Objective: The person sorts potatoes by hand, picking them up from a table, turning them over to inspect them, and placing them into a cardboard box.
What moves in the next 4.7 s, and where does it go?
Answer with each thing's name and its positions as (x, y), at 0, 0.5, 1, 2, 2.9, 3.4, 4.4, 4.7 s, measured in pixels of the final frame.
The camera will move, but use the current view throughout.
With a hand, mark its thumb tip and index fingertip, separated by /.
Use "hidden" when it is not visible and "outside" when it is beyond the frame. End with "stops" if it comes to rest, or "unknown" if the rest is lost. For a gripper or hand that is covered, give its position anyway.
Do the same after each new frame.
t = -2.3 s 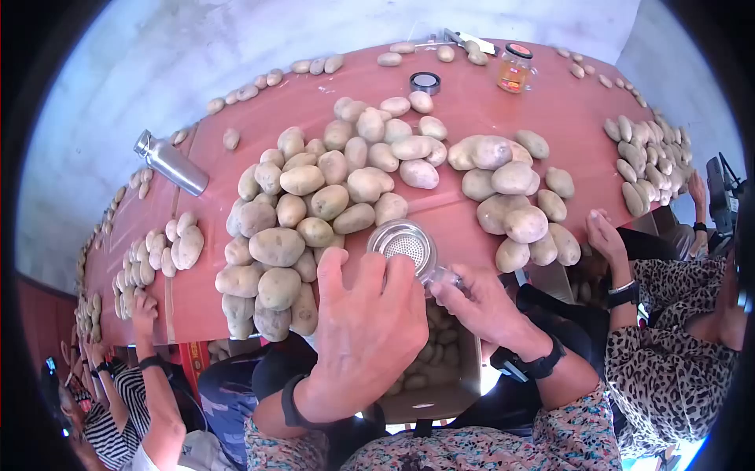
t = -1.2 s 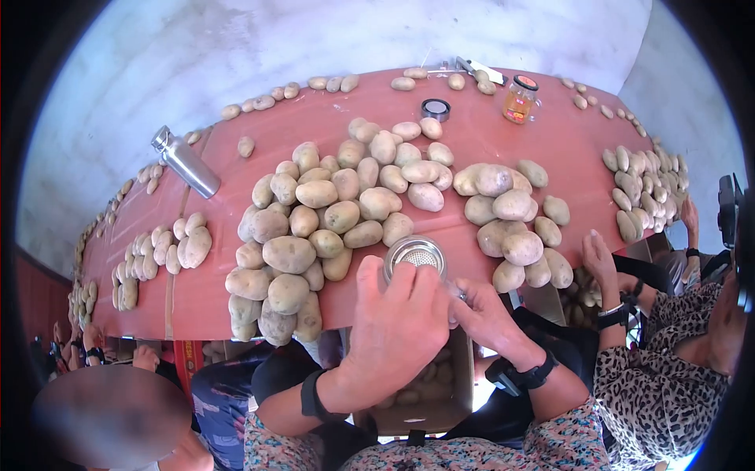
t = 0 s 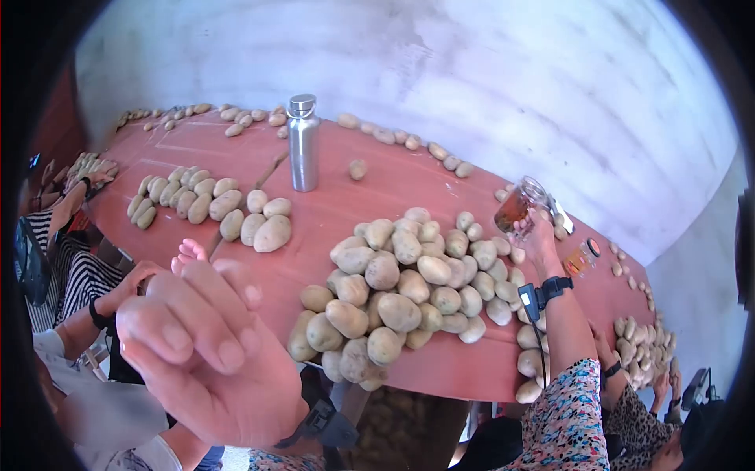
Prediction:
glass tea mug with metal strainer: (519, 205) (506, 205) (507, 205) (507, 215) stops
left hand: (129, 332)/(188, 361) (156, 328)/(201, 344) (382, 398)/(346, 373) outside outside outside (439, 377)/(436, 365) (427, 372)/(432, 365)
right hand: (529, 208)/(527, 217) (514, 203)/(510, 207) (513, 209)/(510, 213) outside (402, 445)/(403, 432) (458, 413)/(461, 399) (457, 355)/(465, 338) (419, 373)/(425, 345)

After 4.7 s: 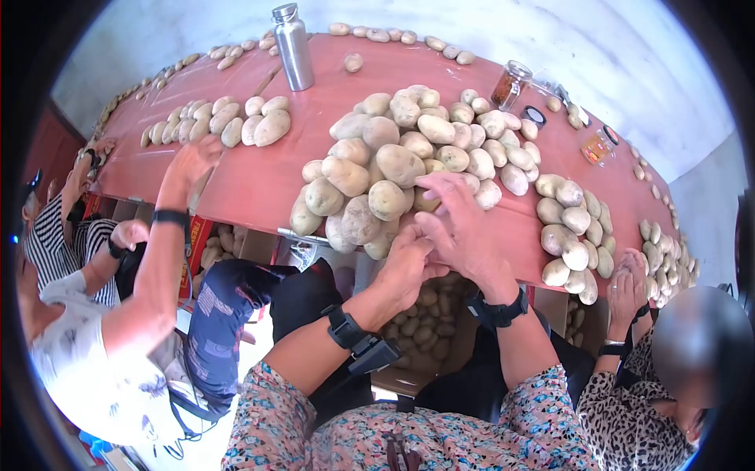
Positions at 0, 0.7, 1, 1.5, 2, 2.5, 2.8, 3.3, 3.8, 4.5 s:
large greenish potato: (387, 199) (422, 207) (452, 211) (439, 237) (435, 244) (441, 245) (441, 244) (448, 252) (441, 233) (435, 229)
large oval potato: (400, 165) (400, 165) (400, 165) (400, 165) (393, 171) (428, 175) (489, 180) (477, 228) (472, 240) (466, 275)
left hand: (435, 231)/(442, 227) (422, 228)/(438, 225) (413, 221)/(437, 227) (436, 229)/(446, 232) (442, 238)/(448, 238) (442, 242)/(445, 242) (436, 239)/(445, 241) (448, 250)/(451, 247) (440, 243)/(430, 210) (482, 294)/(469, 248)
right hand: (421, 221)/(423, 184) (435, 216)/(437, 191) (471, 203)/(462, 198) (454, 220)/(454, 216) (409, 195)/(402, 148) (428, 198)/(439, 162) (500, 179)/(492, 165) (476, 224)/(478, 215) (472, 238)/(475, 220) (487, 242)/(482, 246)

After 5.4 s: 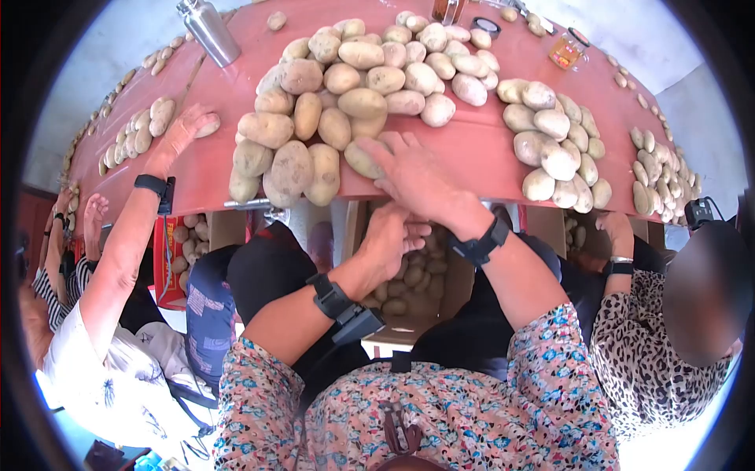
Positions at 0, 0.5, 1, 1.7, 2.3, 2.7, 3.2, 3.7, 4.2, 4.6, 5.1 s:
large greenish potato: (367, 158) (422, 214) hidden hidden hidden hidden hidden hidden hidden hidden hidden
long yellowish potato: (361, 102) (361, 102) (361, 102) (361, 102) (366, 109) (391, 190) (386, 200) (398, 214) (400, 227) (396, 229) (386, 218)
greyish oval potato: (405, 102) (405, 102) (405, 102) (405, 102) (405, 102) (405, 102) (395, 105) (404, 153) (406, 174) (407, 176) (419, 232)
left hand: (411, 204)/(423, 208) (387, 187)/(423, 199) (416, 229)/(412, 224) (390, 180)/(399, 174) (373, 167)/(381, 163) (362, 155)/(390, 165) (364, 161)/(391, 172) (391, 165)/(402, 162) (399, 172)/(413, 178) (394, 174)/(412, 185) (386, 165)/(400, 178)
right hand: (384, 182)/(366, 140) (433, 215)/(422, 189) (456, 156)/(451, 142) (379, 125)/(377, 85) (373, 125)/(383, 91) (404, 145)/(409, 147) (402, 119)/(406, 89) (408, 127)/(416, 149) (411, 116)/(416, 121) (398, 173)/(392, 147) (429, 253)/(414, 234)

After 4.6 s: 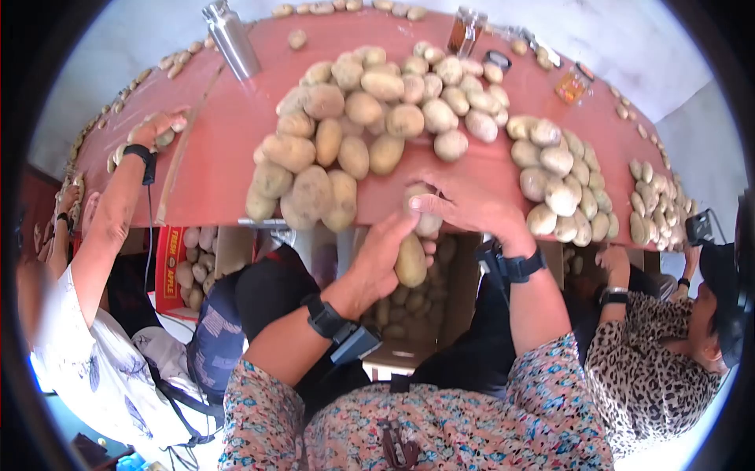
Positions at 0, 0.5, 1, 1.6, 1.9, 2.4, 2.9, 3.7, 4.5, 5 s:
long yellowish potato: (409, 259) (400, 248) (417, 277) hidden hidden hidden hidden hidden hidden hidden
greyish oval potato: (423, 210) (429, 262) hidden hidden hidden hidden hidden hidden hidden hidden
round pale potato: (451, 145) (451, 145) (451, 145) (451, 145) (444, 145) hidden hidden hidden (450, 179) (450, 179)
pale oval potato: (439, 115) (439, 115) (439, 115) (439, 115) (439, 115) hidden hidden hidden (450, 143) (429, 168)
yellowish oval potato: (405, 120) (405, 120) (405, 120) (405, 120) (405, 120) (405, 120) (411, 113) (399, 173) (404, 178) (403, 183)
left hand: (412, 207)/(427, 218) (406, 199)/(417, 211) (420, 237)/(431, 249) (445, 263)/(448, 263) (447, 231)/(453, 235) (430, 187)/(431, 184) (431, 190)/(432, 188) (419, 178)/(399, 174) (409, 195)/(400, 181) (415, 199)/(399, 184)
right hand: (416, 208)/(411, 181) (438, 282)/(424, 263) (457, 215)/(458, 210) (429, 191)/(429, 181) (440, 145)/(441, 107) (414, 142)/(399, 101) (425, 133)/(414, 92) (417, 155)/(423, 124) (453, 158)/(466, 129) (441, 157)/(441, 145)

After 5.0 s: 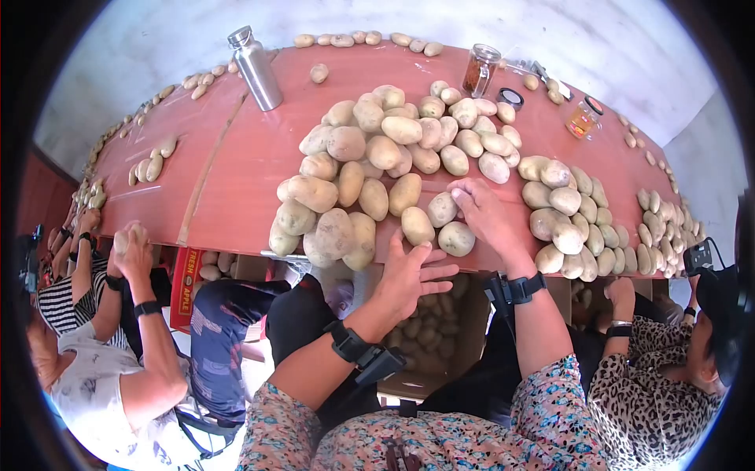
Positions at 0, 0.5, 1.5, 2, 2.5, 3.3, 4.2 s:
round pale potato: (457, 239) (433, 253) (451, 238) (473, 283) hidden hidden hidden
pale oval potato: (442, 210) (440, 211) (435, 214) (435, 214) (435, 214) (424, 219) (457, 302)
yellowish oval potato: (416, 226) (414, 244) stops
left hand: (427, 241)/(413, 225) (429, 246)/(411, 236) (419, 269)/(416, 265) (439, 273)/(460, 287) (434, 303)/(428, 299) (449, 301)/(453, 302) (435, 282)/(455, 297)
right hand: (453, 200)/(454, 188) (445, 222)/(446, 193) (445, 257)/(460, 215) (462, 295)/(472, 264) (484, 258)/(485, 240) (435, 230)/(418, 205) (461, 294)/(456, 277)

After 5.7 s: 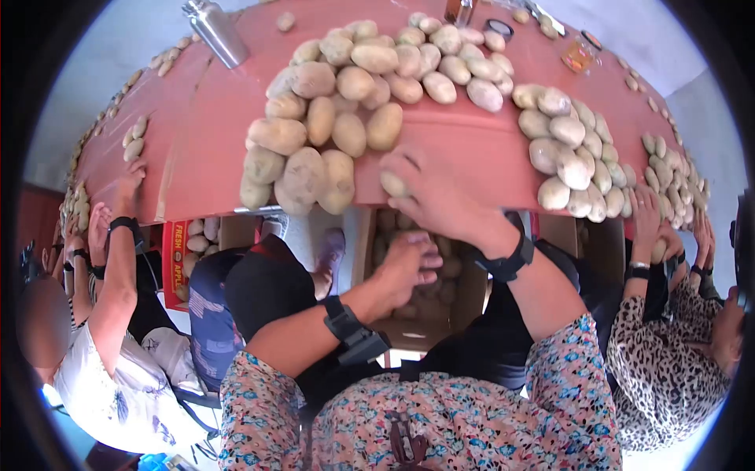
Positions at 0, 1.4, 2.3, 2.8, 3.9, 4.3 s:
yellowish oval potato: (395, 181) hidden (376, 132) (401, 263) hidden hidden
long tan potato: (278, 134) (278, 134) (280, 134) (283, 134) (303, 130) (427, 207)
greenish-brown potato: (262, 165) hidden hidden hidden hidden (383, 180)
left hand: (427, 241)/(429, 238) (283, 152)/(248, 116) (282, 150)/(271, 119) (286, 148)/(275, 119) (285, 156)/(280, 127) (418, 233)/(429, 225)
right hand: (399, 199)/(390, 167) (396, 183)/(389, 160) (393, 115)/(372, 115) (397, 249)/(394, 257) (369, 247)/(366, 258) (463, 197)/(418, 171)

